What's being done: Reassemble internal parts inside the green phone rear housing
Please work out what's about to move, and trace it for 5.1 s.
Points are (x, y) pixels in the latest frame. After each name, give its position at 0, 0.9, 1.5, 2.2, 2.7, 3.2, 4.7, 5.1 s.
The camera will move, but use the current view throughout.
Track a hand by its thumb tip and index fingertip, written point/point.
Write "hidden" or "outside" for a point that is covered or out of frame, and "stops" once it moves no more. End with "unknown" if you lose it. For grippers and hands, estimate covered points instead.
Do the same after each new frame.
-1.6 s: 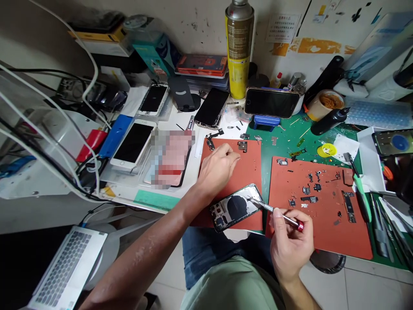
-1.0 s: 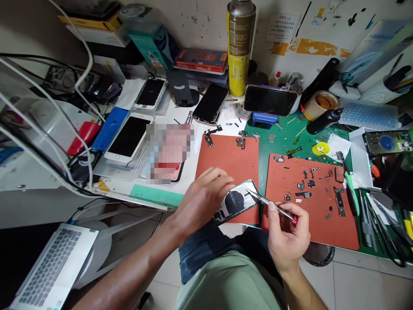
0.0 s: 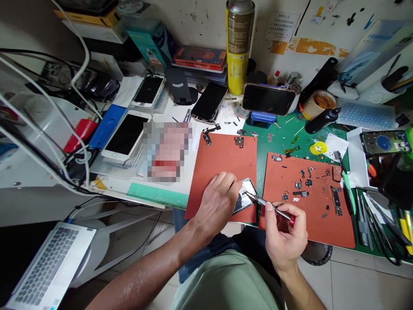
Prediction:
silver screwdriver with red cap: (270, 207) (280, 210) (277, 208) (286, 222) (266, 258) (262, 250) (333, 243) (341, 254)
left hand: (238, 186)/(239, 191) (236, 183)/(241, 189) (238, 156)/(236, 162) (249, 188)/(244, 182) (250, 221)/(248, 219) (250, 227)/(247, 227) (228, 167)/(233, 162) unknown
right hand: (266, 208)/(276, 210) (278, 210)/(289, 212) (275, 209)/(284, 212) (303, 230)/(298, 226) (260, 237)/(256, 239) (268, 243)/(251, 233) (333, 239)/(340, 238) (336, 249)/(342, 251)

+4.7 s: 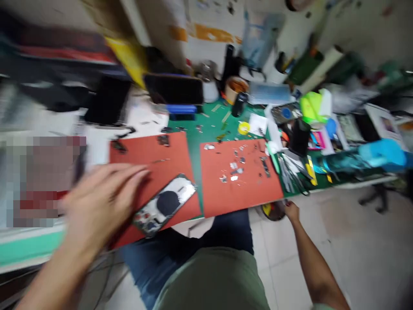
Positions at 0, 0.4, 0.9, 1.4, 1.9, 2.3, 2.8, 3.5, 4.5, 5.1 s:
phone rear housing: (165, 205) (165, 205) (157, 211) (155, 209) (157, 208) (160, 207) (162, 206) (165, 205) (167, 204) (169, 204)
silver screwdriver with red cap: (286, 203) (294, 209) (271, 233) (181, 219) (168, 221) (168, 221) (167, 221) (154, 222) stops
right hand: (285, 201)/(290, 197) (290, 207)/(294, 207) (268, 228)/(267, 229) (181, 223)/(185, 213) (168, 221)/(158, 218) (168, 221)/(158, 219) (167, 221)/(157, 219) (156, 227)/(144, 231) (158, 231)/(147, 234) (156, 230)/(146, 234)

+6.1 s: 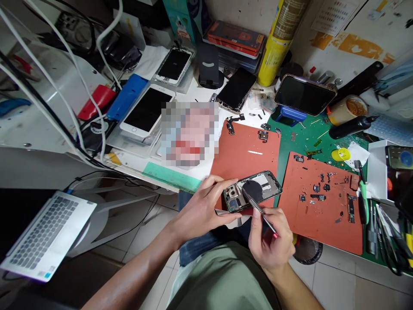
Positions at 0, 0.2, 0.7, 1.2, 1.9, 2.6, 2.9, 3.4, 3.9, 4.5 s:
silver screwdriver with red cap: (260, 212) (274, 204) (279, 202) (281, 207) (270, 210) (263, 207) (262, 206) (260, 203) (256, 199) (257, 199)
left hand: (237, 213)/(238, 181) (237, 213)/(242, 182) (241, 176)/(242, 181) (236, 146)/(240, 145) (240, 213)/(247, 184) (234, 207)/(240, 180) stops
right hand: (255, 212)/(261, 215) (274, 206)/(283, 208) (284, 203)/(289, 206) (284, 206)/(290, 210) (263, 211)/(276, 214) (255, 205)/(263, 209) (255, 206)/(262, 209) (255, 204)/(259, 209) (252, 203)/(255, 205) (253, 205)/(257, 204)

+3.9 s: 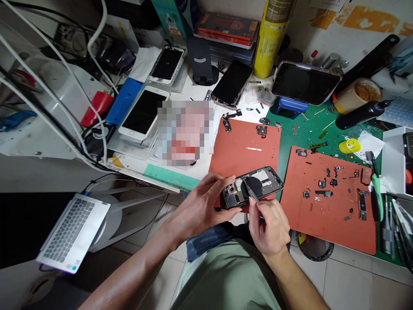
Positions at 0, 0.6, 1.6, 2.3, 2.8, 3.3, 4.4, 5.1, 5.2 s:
silver screwdriver with red cap: (254, 197) (255, 198) (256, 198) (272, 203) (276, 202) (284, 207) (270, 204) stops
left hand: (234, 208)/(237, 180) (235, 207)/(236, 180) (234, 207)/(236, 180) (241, 209)/(244, 184) (239, 187)/(245, 190) (241, 140)/(243, 143) (242, 205)/(246, 178) stops
right hand: (251, 202)/(252, 205) (251, 204)/(254, 203) (251, 202)/(255, 205) (267, 204)/(279, 206) (280, 201)/(286, 204) (285, 205)/(293, 210) (263, 202)/(272, 206) stops

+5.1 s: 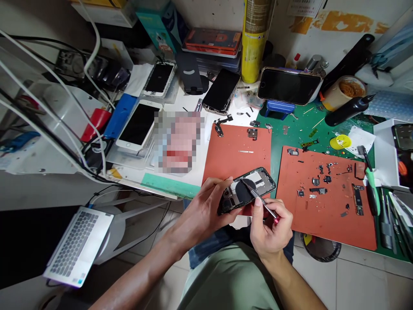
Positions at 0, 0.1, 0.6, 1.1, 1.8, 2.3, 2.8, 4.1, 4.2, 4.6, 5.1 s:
silver screwdriver with red cap: (263, 203) (262, 202) (261, 201) (261, 202) (256, 203) (250, 196) (250, 197) (254, 200) (255, 200) (272, 201) (279, 202)
left hand: (235, 208)/(236, 181) (235, 208)/(236, 181) (236, 207)/(235, 180) (236, 208)/(234, 181) (234, 207)/(235, 182) (233, 207)/(235, 182) (233, 208)/(235, 182) (233, 207)/(234, 181) (234, 207)/(235, 180) (240, 209)/(241, 184) (237, 171)/(238, 177)
right hand: (256, 202)/(263, 206) (256, 202)/(263, 207) (255, 202)/(261, 206) (255, 202)/(262, 206) (250, 202)/(252, 206) (248, 203)/(249, 201) (247, 204)/(250, 202) (249, 203)/(253, 203) (251, 203)/(254, 204) (271, 203)/(279, 203) (280, 202)/(287, 205)

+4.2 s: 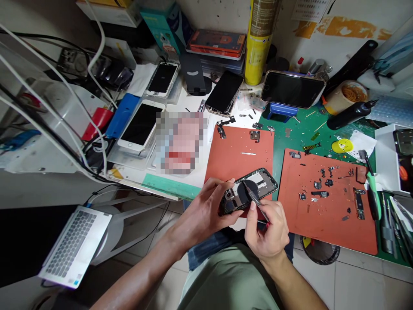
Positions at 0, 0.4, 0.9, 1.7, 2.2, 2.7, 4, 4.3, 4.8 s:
phone rear housing: (248, 191) (248, 192) (249, 192) (249, 192) (248, 193) (239, 202) (243, 201) stops
silver screwdriver with red cap: (257, 203) (274, 204) (282, 205) (284, 210) (295, 213) (293, 213) (295, 197) (318, 247) (285, 231)
left hand: (236, 209)/(237, 183) (243, 211)/(245, 186) (240, 173)/(241, 179) (234, 143)/(239, 142) (237, 214)/(236, 184) (227, 218)/(222, 191) (231, 216)/(230, 186) (235, 216)/(229, 187) (235, 215)/(229, 186)
right hand: (254, 206)/(257, 208) (273, 206)/(282, 207) (283, 205)/(290, 208) (283, 210)/(291, 212) (289, 224)/(295, 227) (289, 229)/(282, 222) (292, 204)/(300, 223) (314, 251)/(320, 240) (292, 230)/(299, 227)

